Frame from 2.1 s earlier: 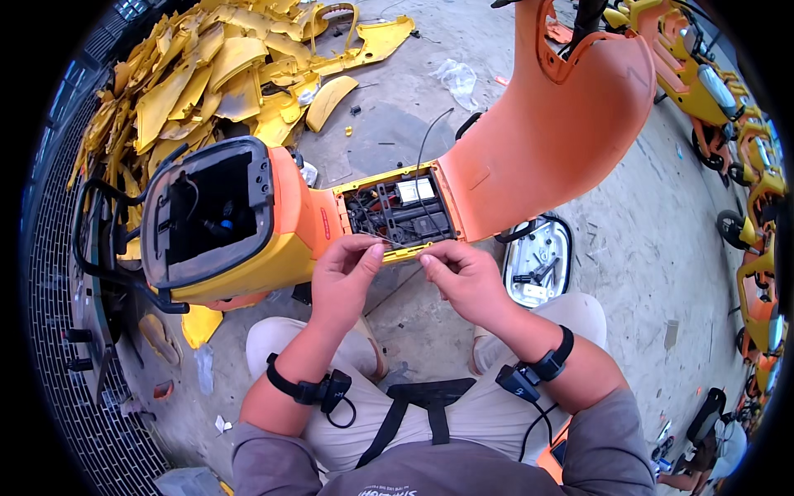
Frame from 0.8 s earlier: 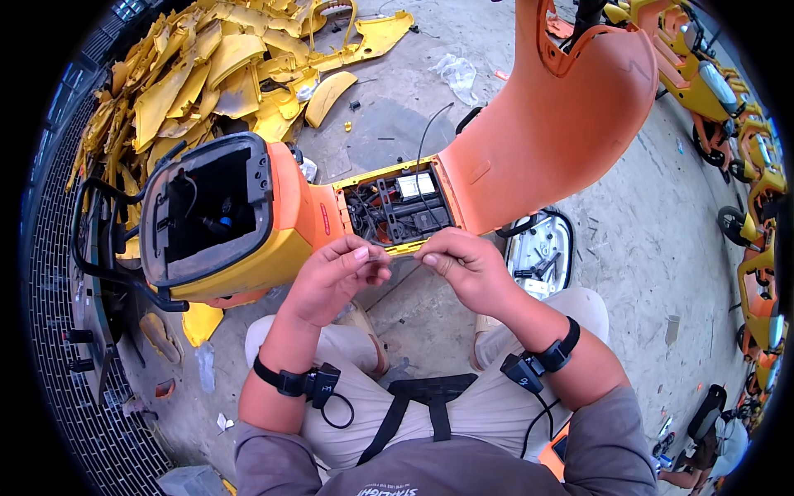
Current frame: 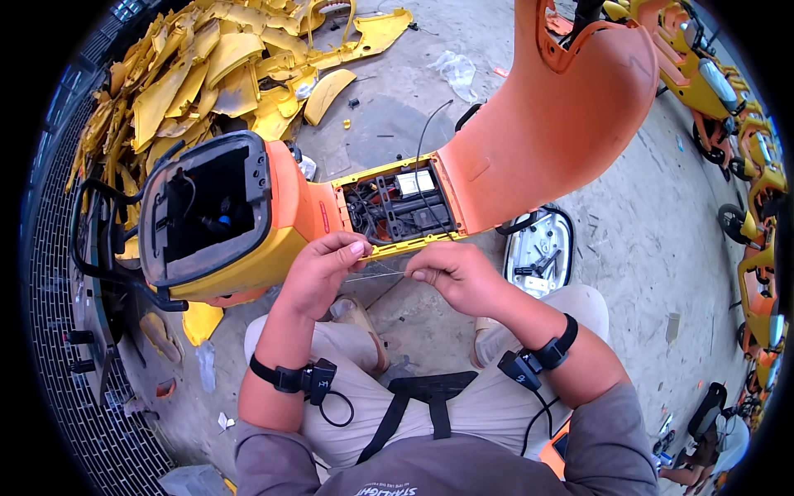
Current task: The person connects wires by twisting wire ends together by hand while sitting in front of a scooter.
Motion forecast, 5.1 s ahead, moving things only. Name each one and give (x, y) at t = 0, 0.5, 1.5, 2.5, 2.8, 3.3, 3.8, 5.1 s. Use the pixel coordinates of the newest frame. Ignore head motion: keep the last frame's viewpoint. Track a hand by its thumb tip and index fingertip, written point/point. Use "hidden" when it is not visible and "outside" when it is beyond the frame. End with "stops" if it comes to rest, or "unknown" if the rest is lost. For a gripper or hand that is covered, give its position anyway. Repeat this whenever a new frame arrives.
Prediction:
thin stranded metal wire: (387, 274) (395, 263) (384, 273) (400, 254) (399, 253) (402, 251) (406, 249) (462, 329)
left hand: (358, 246)/(364, 247) (371, 252)/(368, 248) (355, 243)/(352, 246) (363, 237)/(363, 238) (364, 240)/(368, 237) (392, 259)/(400, 238) (395, 245)/(399, 235) (399, 324)/(406, 312)
right hand: (422, 273)/(413, 270) (424, 264)/(421, 260) (418, 274)/(415, 271) (417, 247)/(412, 253) (417, 248)/(408, 257) (420, 245)/(410, 254) (416, 249)/(411, 256) (552, 351)/(550, 336)

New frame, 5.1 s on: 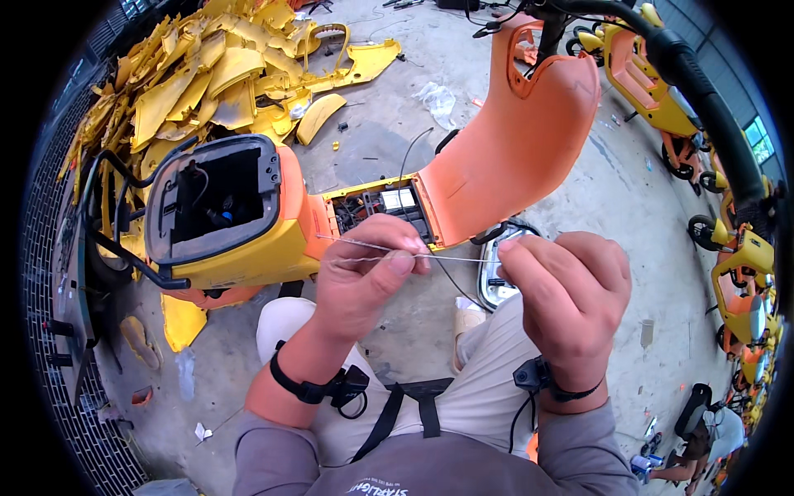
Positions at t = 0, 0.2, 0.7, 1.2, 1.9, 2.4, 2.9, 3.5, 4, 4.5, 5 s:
thin stranded metal wire: (453, 258) (458, 246) (423, 230) (415, 242) (408, 231) (406, 228) (407, 239) (407, 239) (413, 247) (408, 243) (411, 234)
left hand: (405, 261)/(410, 251) (410, 252)/(416, 240) (385, 228)/(391, 223) (390, 234)/(391, 230) (383, 223)/(387, 222) (378, 217)/(387, 215) (380, 224)/(381, 220) (374, 213)/(374, 215) (386, 225)/(389, 231) (380, 223)/(386, 217) (349, 211)/(390, 224)
right hand: (522, 277)/(517, 252) (530, 263)/(522, 240) (464, 239)/(468, 235) (448, 248)/(452, 245) (425, 238)/(433, 234) (428, 240)/(428, 236) (427, 247)/(432, 244) (436, 247)/(440, 243) (432, 249)/(442, 244) (425, 248)/(422, 248) (432, 246)/(436, 242)

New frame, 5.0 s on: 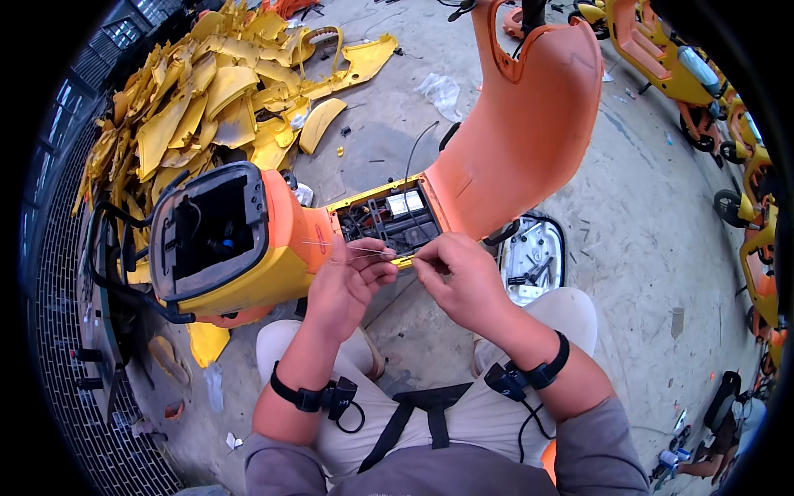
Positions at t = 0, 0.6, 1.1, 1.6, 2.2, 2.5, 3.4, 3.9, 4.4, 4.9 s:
thin stranded metal wire: (399, 255) (395, 254) (383, 272) (392, 255) (396, 258) (401, 260) (398, 255) (396, 256) (400, 256) (392, 263)
left hand: (332, 237)/(377, 245) (364, 247)/(372, 247) (368, 257)/(373, 254) (366, 248)/(371, 248) (362, 254)/(368, 256) (369, 255)/(373, 257) (379, 254)/(375, 254) (377, 250)/(381, 246) (380, 252)/(390, 249) (376, 266)/(374, 259)
right hand: (423, 267)/(427, 263) (416, 267)/(421, 261) (401, 281)/(395, 279) (413, 262)/(414, 253) (414, 267)/(410, 272) (422, 259)/(415, 273) (417, 264)/(420, 256) (421, 269)/(415, 257) (422, 272)/(415, 260) (406, 272)/(396, 282)

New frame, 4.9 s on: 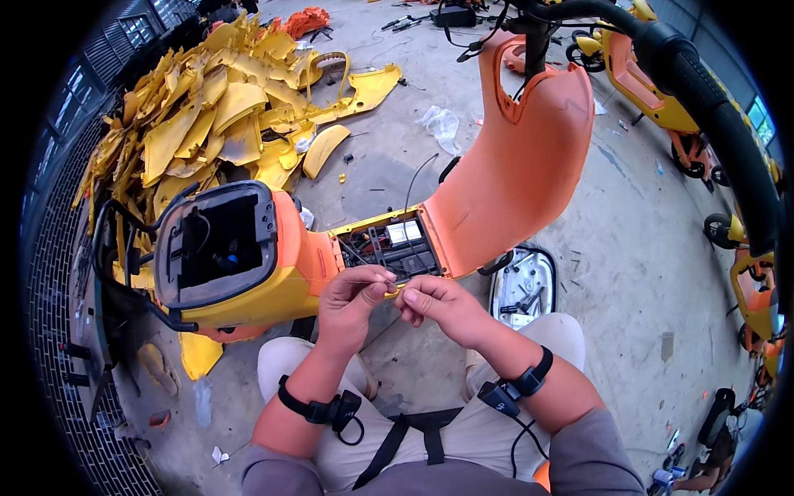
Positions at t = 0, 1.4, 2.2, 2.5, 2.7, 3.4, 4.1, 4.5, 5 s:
thin stranded metal wire: (396, 286) (365, 268) (362, 188) (388, 170) (390, 176) (394, 173) (338, 181) (322, 218) (372, 163)
left hand: (382, 289)/(380, 282) (332, 273)/(338, 262) (338, 168)/(338, 157) (368, 162)/(360, 152) (380, 174)/(368, 160) (380, 172)/(371, 159) (317, 181)/(305, 160) (297, 214)/(279, 185) (343, 146)/(337, 130)
right hand: (408, 295)/(398, 304) (387, 282)/(392, 275) (380, 205)/(398, 199) (398, 194)/(414, 194) (395, 197)/(410, 194) (402, 200)/(397, 194) (369, 201)/(350, 207) (341, 254)/(344, 242) (387, 187)/(390, 173)

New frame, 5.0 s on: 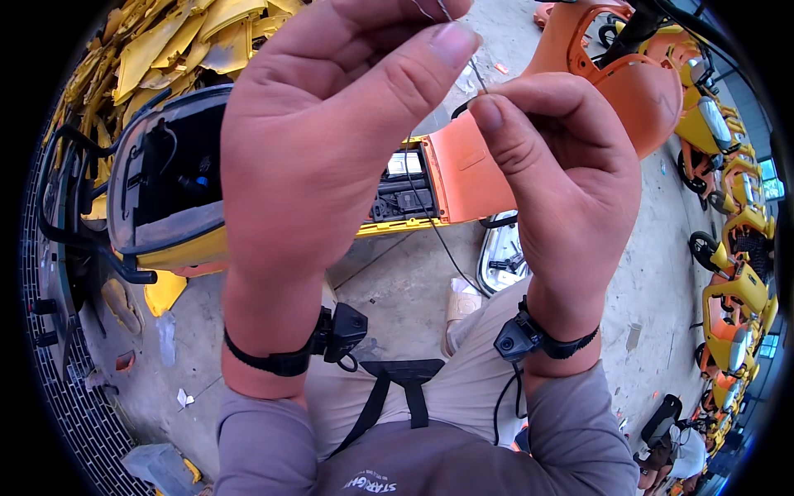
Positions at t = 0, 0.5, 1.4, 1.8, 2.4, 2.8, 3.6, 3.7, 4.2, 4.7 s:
thin stranded metal wire: (476, 74) (512, 86) (478, 106) (418, 77) (428, 83) (450, 72) (438, 93) (440, 91) (378, 125) (376, 90)
left hand: (445, 31)/(423, 10) (538, 50)/(501, 2) (478, 96)/(456, 74) (386, 42)/(368, 27) (395, 45)/(375, 32) (396, 51)/(381, 32) (393, 67)/(376, 52) (397, 61)/(375, 46) (272, 18)/outside (272, 44)/outside
right hand: (488, 117)/(496, 98) (513, 133)/(535, 118) (466, 120)/(489, 128) (468, 127)/(446, 130) (463, 127)/(453, 127) (473, 116)/(483, 110) (467, 123)/(485, 121) (460, 121)/(480, 118) (457, 198)/(414, 203) (443, 169)/(460, 156)

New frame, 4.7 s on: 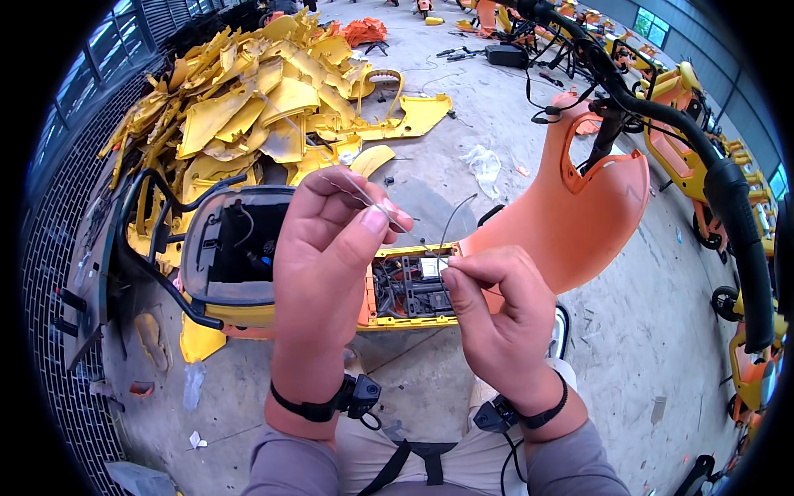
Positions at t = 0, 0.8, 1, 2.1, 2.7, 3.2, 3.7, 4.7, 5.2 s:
thin stranded metal wire: (418, 241) (436, 221) (440, 221) (443, 237) (456, 252) (423, 230) (444, 221) (456, 240) (465, 243)
left hand: (373, 217)/(361, 178) (409, 208)/(408, 190) (414, 207)/(421, 193) (423, 237)/(432, 220) (431, 247)/(439, 225) (399, 213)/(407, 196) (422, 213)/(430, 203) (434, 237)/(441, 222) (443, 247)/(449, 231)
right hand: (452, 278)/(460, 272) (462, 247)/(476, 246) (462, 243)/(477, 243) (465, 266)/(462, 248) (481, 252)/(491, 241) (449, 262)/(439, 256) (467, 245)/(470, 238) (495, 254)/(496, 238) (489, 247)/(496, 242)

